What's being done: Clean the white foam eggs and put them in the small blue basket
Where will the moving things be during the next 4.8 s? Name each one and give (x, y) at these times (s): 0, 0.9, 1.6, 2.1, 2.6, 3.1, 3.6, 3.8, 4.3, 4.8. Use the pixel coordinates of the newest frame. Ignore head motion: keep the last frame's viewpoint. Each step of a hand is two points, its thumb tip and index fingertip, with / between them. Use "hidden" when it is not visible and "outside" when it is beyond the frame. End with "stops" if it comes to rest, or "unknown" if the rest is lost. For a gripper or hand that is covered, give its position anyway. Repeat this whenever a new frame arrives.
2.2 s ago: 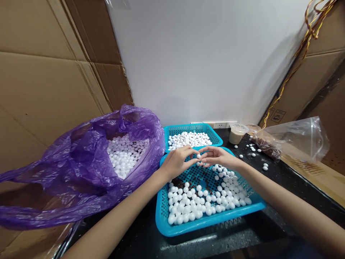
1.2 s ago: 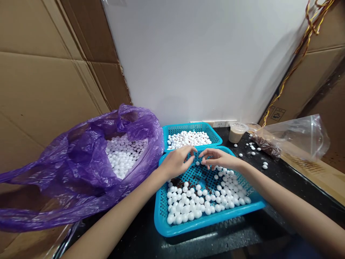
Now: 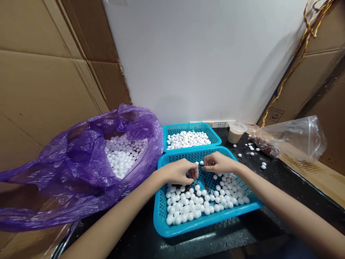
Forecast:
white foam egg: hidden hidden (206, 171) (200, 164) stops
left hand: (191, 181)/(196, 180) (197, 185)/(196, 184) (196, 182)/(195, 180) (197, 177)/(196, 175) (198, 175)/(197, 171) (200, 174)/(202, 167) (200, 175)/(201, 168) (200, 174)/(201, 167) stops
right hand: (204, 169)/(208, 170) (205, 172)/(207, 174) (210, 174)/(205, 172) (201, 166)/(198, 161) (201, 168)/(198, 166) (202, 168)/(200, 161) (203, 169)/(199, 161) (203, 168)/(200, 161) stops

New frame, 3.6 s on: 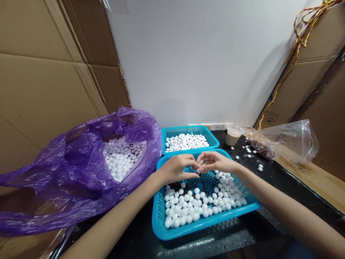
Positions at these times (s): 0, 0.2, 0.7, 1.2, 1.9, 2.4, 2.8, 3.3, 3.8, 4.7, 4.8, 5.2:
white foam egg: (197, 170) (198, 170) (198, 169) (197, 168) (196, 167) (197, 166) (197, 166) (196, 162) (183, 150) hidden hidden hidden
left hand: (198, 177)/(200, 171) (198, 176)/(200, 170) (200, 175)/(199, 169) (200, 174)/(198, 169) (197, 170)/(196, 168) (199, 173)/(200, 166) (198, 170)/(199, 168) (197, 167)/(199, 164) (187, 151)/(187, 148) (189, 168)/(192, 170) (189, 171)/(192, 173) (190, 184)/(192, 182)
right hand: (202, 171)/(197, 164) (201, 170)/(198, 164) (201, 169)/(199, 163) (201, 169)/(199, 163) (199, 167)/(200, 163) (199, 165)/(201, 159) (199, 167)/(201, 162) (199, 161)/(199, 159) (200, 151)/(202, 153) (205, 162)/(205, 163) (207, 165)/(205, 165) (206, 167)/(206, 164)

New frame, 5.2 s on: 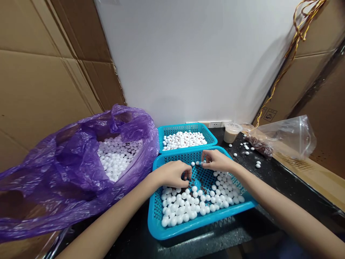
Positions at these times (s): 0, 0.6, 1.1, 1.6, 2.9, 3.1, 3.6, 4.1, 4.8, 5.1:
white foam egg: (202, 163) (201, 163) (198, 165) (197, 164) (196, 166) (196, 166) (195, 167) (194, 167) (194, 165) (194, 156)
left hand: (187, 183)/(189, 181) (187, 180)/(191, 181) (192, 172)/(192, 172) (194, 163)/(194, 165) (194, 163)/(193, 165) (194, 163)/(193, 164) (194, 163)/(193, 165) (194, 164)/(192, 165) (193, 162)/(193, 162) (191, 158)/(193, 151)
right hand: (204, 165)/(203, 163) (201, 165)/(202, 163) (199, 168)/(199, 164) (198, 169)/(197, 163) (196, 170)/(196, 165) (196, 170)/(196, 165) (196, 171)/(196, 166) (195, 172)/(194, 158) (195, 169)/(195, 158) (195, 158)/(198, 152)

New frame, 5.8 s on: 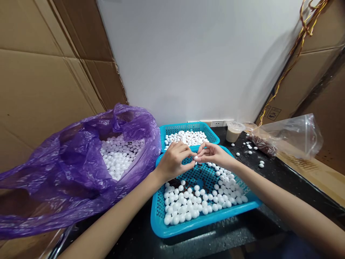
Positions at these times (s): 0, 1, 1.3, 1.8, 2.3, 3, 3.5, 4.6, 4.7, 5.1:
white foam egg: (196, 158) (187, 146) (179, 142) hidden hidden hidden hidden hidden hidden hidden
left hand: (194, 159)/(195, 157) (188, 149)/(188, 146) (179, 146)/(181, 140) (181, 146)/(183, 139) (186, 166)/(193, 169) (188, 169)/(195, 169) (188, 170)/(192, 172) stops
right hand: (198, 160)/(200, 153) (199, 155)/(200, 150) (200, 150)/(202, 149) (199, 152)/(202, 150) (199, 157)/(201, 155) (205, 163)/(201, 164) (207, 164)/(203, 160) (201, 166)/(194, 164) (201, 166)/(196, 164) (198, 168)/(194, 169)

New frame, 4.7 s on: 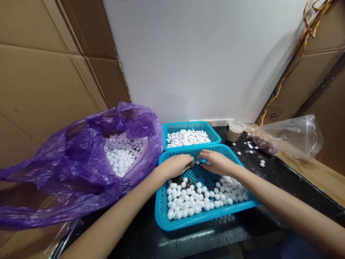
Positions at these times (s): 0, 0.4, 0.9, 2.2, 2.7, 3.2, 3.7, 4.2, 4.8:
white foam egg: (198, 162) (197, 165) (197, 166) (198, 166) (197, 154) stops
left hand: (190, 166)/(192, 168) (191, 166)/(192, 168) (189, 169)/(190, 169) (190, 168)/(192, 170) (194, 159)/(195, 159) (194, 158)/(194, 157) (195, 158)/(195, 158) (194, 158)/(195, 157) (193, 156)/(193, 156)
right hand: (202, 164)/(198, 162) (200, 165)/(196, 167) (200, 165)/(197, 167) (201, 168)/(197, 167) (198, 154)/(196, 155) stops

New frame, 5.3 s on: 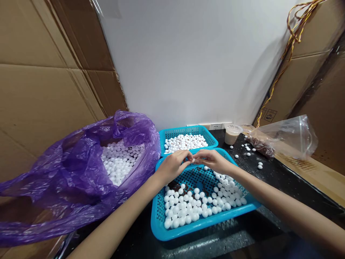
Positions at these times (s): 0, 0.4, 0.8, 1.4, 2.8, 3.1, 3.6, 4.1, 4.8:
white foam egg: hidden hidden hidden hidden (196, 195) (196, 195) (196, 196) (195, 175) (197, 169)
left hand: (190, 161)/(192, 161) (194, 162)/(195, 159) (195, 164)/(196, 159) (195, 163)/(197, 161) (180, 170)/(182, 173) (182, 169)/(185, 173) (182, 168)/(184, 173) (184, 169)/(189, 169) (184, 173)/(188, 173)
right hand: (195, 162)/(190, 162) (197, 156)/(192, 155) (196, 160)/(192, 154) (196, 160)/(192, 158) (197, 168)/(195, 169) (198, 194)/(195, 189) (200, 201)/(195, 196) (196, 178)/(194, 175) (198, 171)/(197, 169)

